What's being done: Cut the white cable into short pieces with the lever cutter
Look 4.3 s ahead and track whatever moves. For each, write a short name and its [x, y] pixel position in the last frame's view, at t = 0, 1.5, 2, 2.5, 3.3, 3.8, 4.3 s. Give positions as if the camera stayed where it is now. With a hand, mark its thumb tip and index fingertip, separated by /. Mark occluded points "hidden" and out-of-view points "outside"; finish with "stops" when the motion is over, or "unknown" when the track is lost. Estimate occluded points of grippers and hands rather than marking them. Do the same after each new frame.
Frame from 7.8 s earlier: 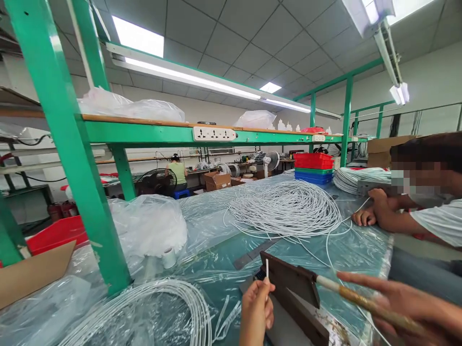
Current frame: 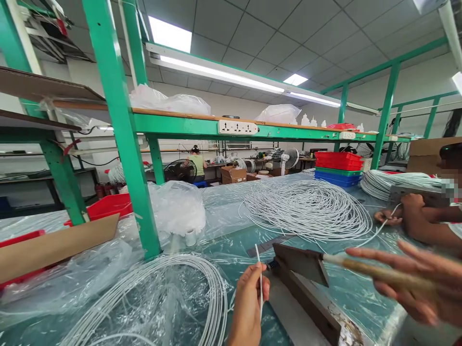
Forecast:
long white cable: [374, 235] [314, 263] [309, 254] [330, 269] [301, 270] [320, 272] [333, 260]

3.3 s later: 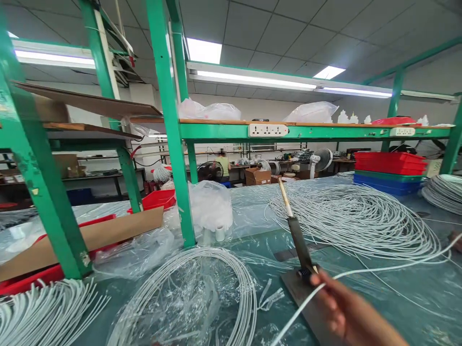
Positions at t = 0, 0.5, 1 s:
long white cable: [339, 276] [364, 280] [380, 273]
right hand: [317, 275]/[313, 285] [260, 304]/[242, 315] unknown

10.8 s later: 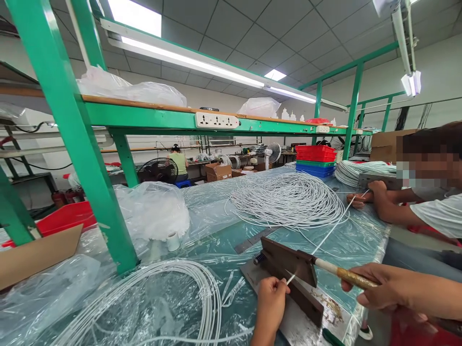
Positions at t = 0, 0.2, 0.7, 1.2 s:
long white cable: [321, 242] [320, 243] [327, 241] [333, 234]
left hand: [283, 277]/[288, 293] [279, 281]/[282, 297] [282, 283]/[283, 302] unknown
right hand: [358, 299]/[347, 291] [359, 298]/[346, 290] [364, 294]/[344, 282] [359, 289]/[342, 279]

